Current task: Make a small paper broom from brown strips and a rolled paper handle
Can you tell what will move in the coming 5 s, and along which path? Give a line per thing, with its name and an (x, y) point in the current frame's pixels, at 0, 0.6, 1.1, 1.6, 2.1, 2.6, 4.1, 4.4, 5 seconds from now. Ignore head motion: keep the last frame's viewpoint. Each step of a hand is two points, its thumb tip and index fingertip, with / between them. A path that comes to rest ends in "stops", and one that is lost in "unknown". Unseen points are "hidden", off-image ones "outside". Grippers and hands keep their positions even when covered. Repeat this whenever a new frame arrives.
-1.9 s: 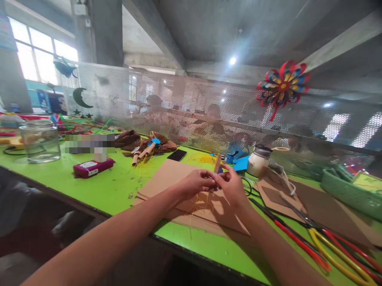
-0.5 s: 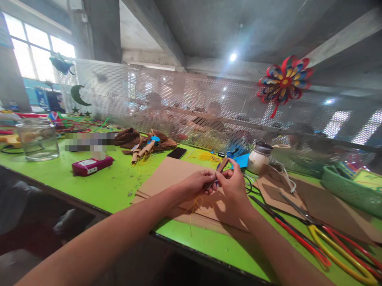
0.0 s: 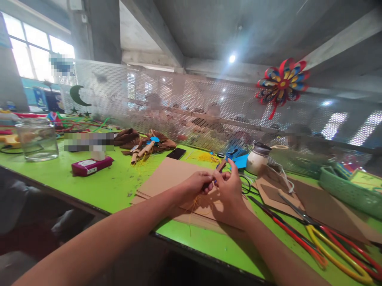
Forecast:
left hand: (217, 178)/(216, 184) (219, 178)/(215, 184) (219, 176)/(213, 184) (217, 175)/(214, 183) (214, 173)/(219, 183) (219, 180)/(215, 183) (216, 178)/(221, 181) (214, 175)/(220, 180) (211, 172)/(216, 177)
right hand: (218, 171)/(229, 158) (220, 171)/(227, 158) (220, 169)/(228, 158) (219, 169)/(227, 158) (222, 169)/(231, 157) (221, 169)/(231, 157) (224, 165)/(232, 156) (228, 162)/(232, 156) (238, 160)/(237, 161)

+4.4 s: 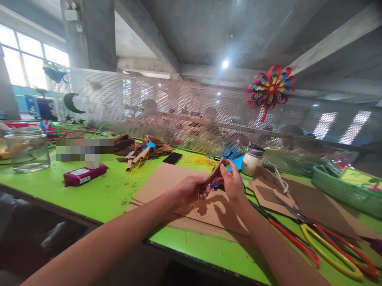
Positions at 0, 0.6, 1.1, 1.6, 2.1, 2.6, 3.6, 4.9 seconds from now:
folded brown paper strip bundle: (213, 175) (212, 173) (215, 176) (214, 183) (199, 167) (190, 161) (189, 163) (199, 170)
thin yellow thread: (193, 207) (196, 205) (191, 208) (194, 209) (194, 200) (192, 201) (195, 199) (192, 201)
left hand: (209, 179)/(215, 184) (206, 176)/(211, 181) (209, 179)/(215, 186) (211, 178)/(220, 184) (202, 169)/(205, 170) (197, 163)/(194, 161) (191, 162)/(193, 162) (203, 171)/(205, 172)
right hand: (222, 166)/(226, 159) (232, 163)/(231, 164) (223, 166)/(224, 160) (220, 172)/(219, 164) (226, 165)/(226, 163) (191, 189)/(195, 174) (196, 189)/(196, 191) (215, 177)/(213, 176)

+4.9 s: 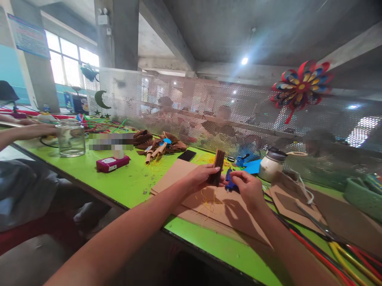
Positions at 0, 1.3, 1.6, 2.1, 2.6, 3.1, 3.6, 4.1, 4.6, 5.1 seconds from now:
folded brown paper strip bundle: (217, 168) (226, 177) (226, 177) (226, 179) (225, 177) (219, 165) (219, 173) (227, 179) (231, 179) (231, 180)
thin yellow thread: (208, 198) (205, 198) (205, 199) (204, 199) (207, 201) (208, 200) (214, 204) (202, 169) (198, 165) (204, 177)
left hand: (221, 169)/(223, 171) (224, 180)/(226, 184) (223, 182)/(226, 185) (225, 181)/(226, 185) (222, 175)/(227, 182) (224, 167)/(224, 165) (205, 147)/(211, 147) (180, 143)/(183, 142) (175, 142)/(180, 142) (175, 146)/(178, 145)
right hand: (233, 176)/(230, 175) (246, 179)/(238, 167) (243, 175)/(239, 169) (248, 170)/(245, 168) (250, 167)/(245, 162) (227, 174)/(223, 172) (223, 183)/(222, 187) (234, 186)/(229, 187) (237, 185)/(234, 185) (237, 184)/(233, 187)

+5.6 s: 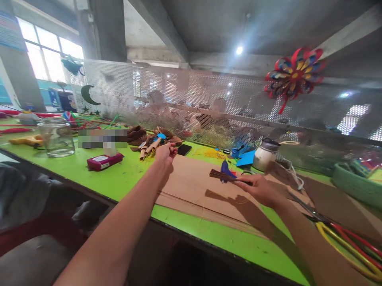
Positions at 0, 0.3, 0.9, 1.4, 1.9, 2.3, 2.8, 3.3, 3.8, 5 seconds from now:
folded brown paper strip bundle: (228, 178) (231, 178) (235, 174) (238, 176) (238, 180) (236, 188) (245, 177) (255, 169) (252, 170) (233, 189)
thin yellow thread: (200, 177) (201, 198) (200, 197) (204, 197) (210, 191) (196, 187) (215, 198) (223, 198) (231, 202) (212, 194)
left hand: (172, 145)/(172, 143) (173, 147)/(174, 145) (170, 144)/(170, 147) (208, 167)/(213, 161) (210, 150)/(207, 159) (190, 150)/(186, 157) (187, 151)/(188, 153) (173, 150)/(172, 151) (240, 173)/(240, 174) (200, 154)/(197, 160)
right hand: (236, 182)/(231, 184) (239, 182)/(233, 182) (244, 179)/(238, 177) (247, 182)/(240, 181) (247, 185)/(242, 186) (247, 195)/(240, 194) (255, 188)/(252, 186) (263, 180)/(260, 181) (261, 181)/(256, 181) (243, 198)/(238, 201)

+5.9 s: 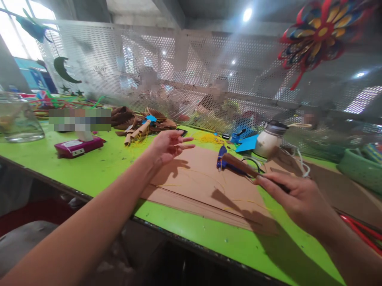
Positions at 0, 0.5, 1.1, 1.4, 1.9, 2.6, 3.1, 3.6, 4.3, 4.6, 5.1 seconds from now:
folded brown paper strip bundle: (246, 169) (259, 149) (227, 157) (235, 169) (246, 178) (247, 190) (247, 198) (228, 179) (210, 173) (212, 177) (216, 183)
thin yellow thread: (206, 179) (209, 189) (203, 184) (179, 173) (192, 158) (183, 163) (183, 174) (159, 174) hidden hidden hidden
left hand: (185, 136)/(181, 140) (192, 157)/(196, 161) (232, 148)/(231, 150) (219, 149)/(219, 152) (164, 139)/(164, 137) (140, 142)/(143, 142) (144, 146)/(142, 145) unknown
right hand: (260, 183)/(255, 186) (274, 164)/(262, 166) (243, 172)/(235, 169) (250, 185)/(243, 181) (270, 202)/(265, 191) unknown

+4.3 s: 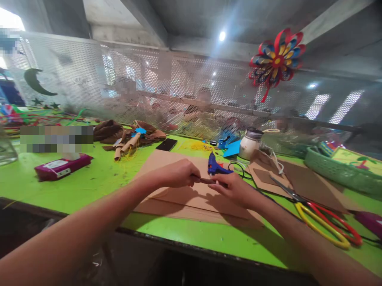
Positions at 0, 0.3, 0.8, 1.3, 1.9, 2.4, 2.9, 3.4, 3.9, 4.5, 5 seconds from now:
folded brown paper strip bundle: (204, 180) (205, 183) (210, 188) (203, 187) (195, 185) (193, 184) (195, 184) (198, 183) (200, 185) (200, 182) (198, 184)
thin yellow thread: hidden hidden hidden (158, 183) (158, 184) (154, 181) (155, 181) (157, 180) (162, 180) (165, 178) (227, 171)
left hand: (194, 181)/(197, 189) (197, 184)/(201, 190) (212, 192)/(209, 195) (214, 192)/(217, 192) (213, 193)/(213, 194) (207, 189)/(209, 194) (209, 190)/(210, 193) (208, 188)/(204, 193) (209, 187)/(206, 193) stops
right hand: (211, 186)/(209, 187) (217, 188)/(214, 188) (217, 190)/(220, 200) (229, 192)/(227, 197) (253, 194)/(246, 188) unknown

